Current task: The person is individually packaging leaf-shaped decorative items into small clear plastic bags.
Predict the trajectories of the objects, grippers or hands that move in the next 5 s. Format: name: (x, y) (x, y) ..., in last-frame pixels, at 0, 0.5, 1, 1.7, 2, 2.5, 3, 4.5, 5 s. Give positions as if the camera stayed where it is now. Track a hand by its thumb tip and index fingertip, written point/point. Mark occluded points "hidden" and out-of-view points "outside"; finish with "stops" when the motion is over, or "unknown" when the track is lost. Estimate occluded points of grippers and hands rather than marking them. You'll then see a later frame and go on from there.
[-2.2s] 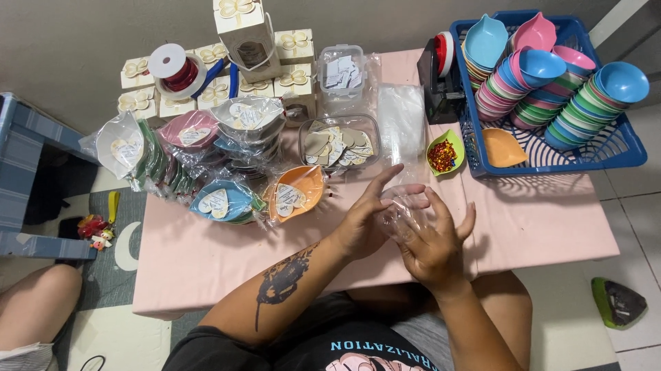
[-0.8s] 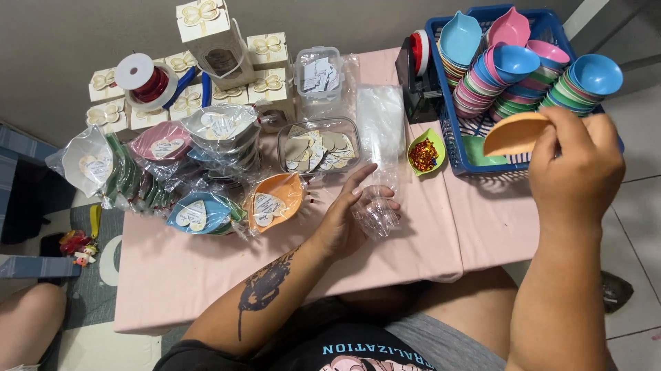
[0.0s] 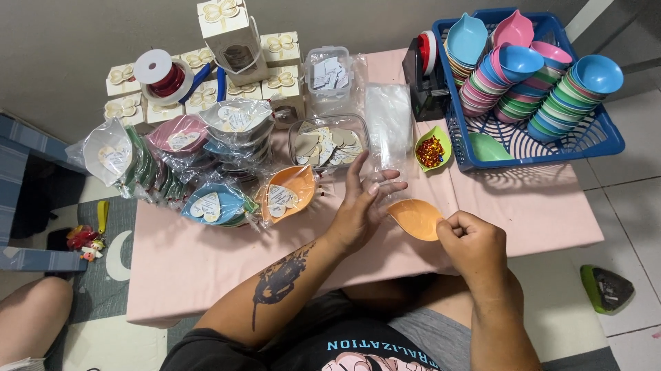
orange leaf-shaped dish: (416, 218) (400, 200) (429, 205) (420, 204) (415, 204) (371, 236) (360, 239) (370, 229) (370, 231)
small clear plastic bag: (380, 193) (393, 194) (422, 205) (419, 204) (416, 205) (380, 234) (365, 237) (373, 226) (374, 227)
white heart-shaped tag: hidden hidden hidden hidden hidden hidden hidden (409, 191) (371, 228)
left hand: (376, 185)/(366, 151) (400, 206)/(371, 153) (400, 204)/(409, 182) (394, 207)/(412, 184) (393, 201)/(405, 181) (361, 199)/(395, 202) (365, 210)/(394, 215) (368, 200)/(392, 195) (373, 201)/(396, 196)
right hand: (443, 224)/(444, 233) (431, 206)/(422, 199) (459, 202)/(470, 187) (457, 196)/(459, 193) (441, 206)/(449, 193) (406, 214)/(392, 207) (362, 135)/(358, 130) (425, 193)/(425, 183) (403, 198)/(399, 199)

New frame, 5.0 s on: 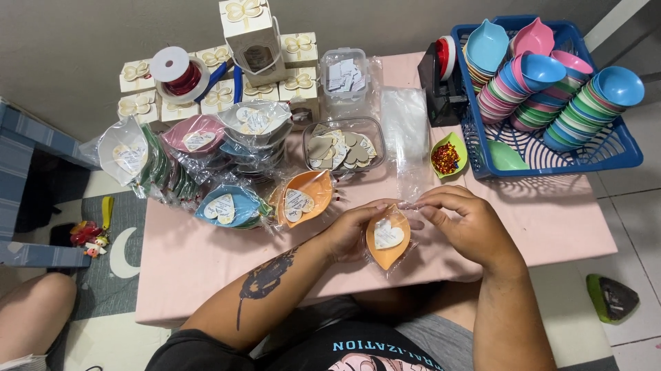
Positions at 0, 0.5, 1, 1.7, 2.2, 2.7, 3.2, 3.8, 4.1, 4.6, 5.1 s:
orange leaf-shaped dish: (387, 238) (404, 232) (403, 230) (402, 228) (403, 232) (403, 233) (403, 230) hidden hidden hidden hidden
small clear plastic bag: (391, 235) (415, 225) (424, 226) (422, 233) (418, 233) (414, 235) (424, 239) (413, 236) (417, 235) (418, 247) (405, 247)
white heart-shaped tag: (387, 235) (400, 230) hidden hidden hidden hidden hidden hidden hidden hidden hidden
left hand: (391, 208)/(413, 204) (418, 267)/(403, 197) (394, 233)/(407, 197) (406, 236)/(405, 213) (410, 243)/(409, 220) (409, 244)/(414, 216) (407, 242)/(407, 222) (407, 240)/(409, 227) (409, 239)/(408, 230) (404, 249)/(403, 245) (403, 256)/(402, 249)
right hand: (424, 207)/(418, 207) (440, 222)/(440, 219) (418, 240)/(429, 221) (407, 252)/(415, 232) (419, 235)/(427, 243) (424, 224)/(421, 227) (409, 251)/(413, 226) (419, 233)/(418, 231) (426, 233)/(422, 228) (405, 256)/(407, 233) (408, 249)/(403, 240)

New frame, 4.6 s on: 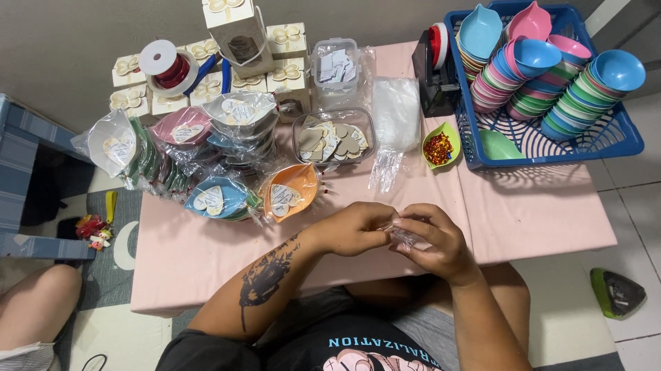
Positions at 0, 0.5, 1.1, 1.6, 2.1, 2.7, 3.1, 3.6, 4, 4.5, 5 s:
orange leaf-shaped dish: hidden hidden hidden hidden (393, 226) (394, 228) (395, 230) (394, 227) (394, 225) (404, 213) (391, 226)
small clear plastic bag: (404, 236) (391, 237) (406, 228) (404, 222) (399, 225) (416, 221) (398, 230) (409, 218) (399, 224) (409, 214) (397, 227)
left hand: (390, 238)/(390, 234) (389, 246)/(389, 239) (402, 238)/(400, 217) (400, 225)/(403, 208) (401, 235)/(399, 203) (410, 229)/(413, 219) (408, 240)/(415, 218) (396, 229)/(398, 220) (401, 231)/(404, 211) (412, 233)/(408, 218) (405, 240)/(408, 212)
right hand: (390, 245)/(392, 222) (394, 239)/(389, 229) (405, 225)/(406, 226) (410, 214)/(408, 219) (418, 217)/(414, 223) (426, 217)/(421, 219) (413, 228)/(412, 228) (408, 220)/(410, 212) (412, 216)/(410, 216) (420, 213)/(418, 214) (407, 230)/(407, 230)

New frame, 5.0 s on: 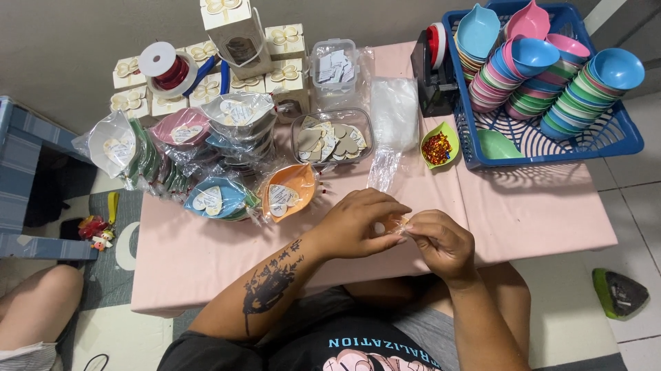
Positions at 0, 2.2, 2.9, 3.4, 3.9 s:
small clear plastic bag: (395, 227) (388, 235) (387, 230) (383, 227) (380, 229)
white heart-shaped tag: (379, 228) (377, 245) (377, 239) stops
left hand: (402, 239)/(406, 211) (403, 221)/(403, 222) (402, 213)/(402, 214) (397, 209)/(396, 208) (396, 209)/(396, 208)

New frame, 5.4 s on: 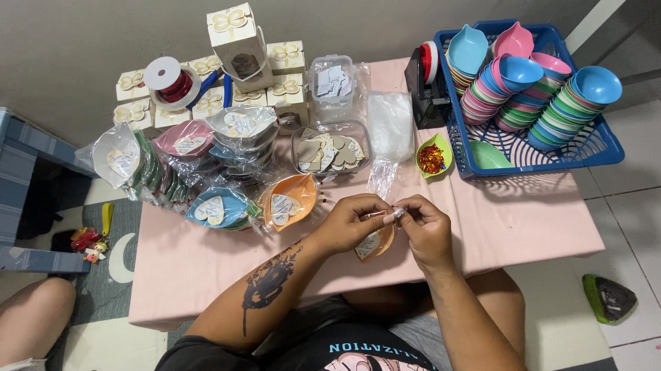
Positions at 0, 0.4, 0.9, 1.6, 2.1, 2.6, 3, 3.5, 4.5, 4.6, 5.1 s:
left hand: (393, 219)/(393, 218) (392, 221)/(393, 217) (391, 218)/(390, 208) (390, 215)/(390, 206) (389, 214)/(392, 207) (392, 215)/(395, 218) (391, 212)/(397, 209) (391, 215)/(394, 207) (387, 211)/(390, 204) stops

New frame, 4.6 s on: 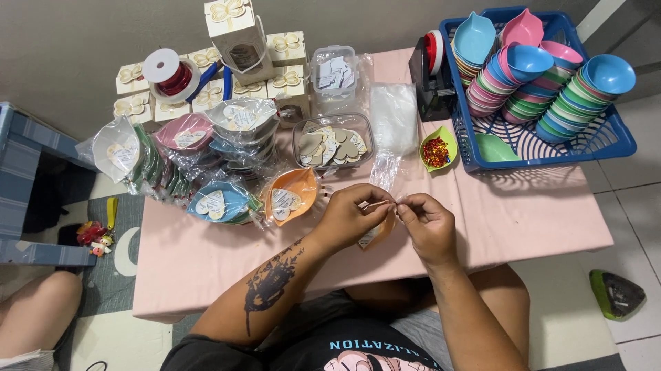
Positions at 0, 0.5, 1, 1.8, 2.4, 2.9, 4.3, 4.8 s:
orange leaf-shaped dish: (376, 230) (375, 233) (370, 238) (361, 245) hidden hidden (373, 246) hidden
small clear plastic bag: (376, 229) (375, 233) (371, 237) (363, 243) hidden hidden (373, 244) hidden
white heart-shaped tag: (368, 236) hidden hidden (353, 247) hidden hidden (364, 252) hidden
small metallic twist tie: (396, 204) hidden hidden (393, 221) (392, 213) hidden (393, 221) hidden
left hand: (390, 206)/(393, 198) (390, 209)/(391, 202) (387, 208)/(388, 204) (389, 225)/(387, 218) (388, 219)/(386, 214) (388, 209)/(393, 213) (394, 226)/(388, 223) (390, 222)/(399, 202)
right hand: (400, 205)/(400, 202) (397, 206)/(399, 207) (400, 207)/(399, 210) (390, 224)/(392, 216) (394, 217)/(398, 216) (401, 210)/(402, 210) (396, 213)/(396, 220) (416, 198)/(412, 204)

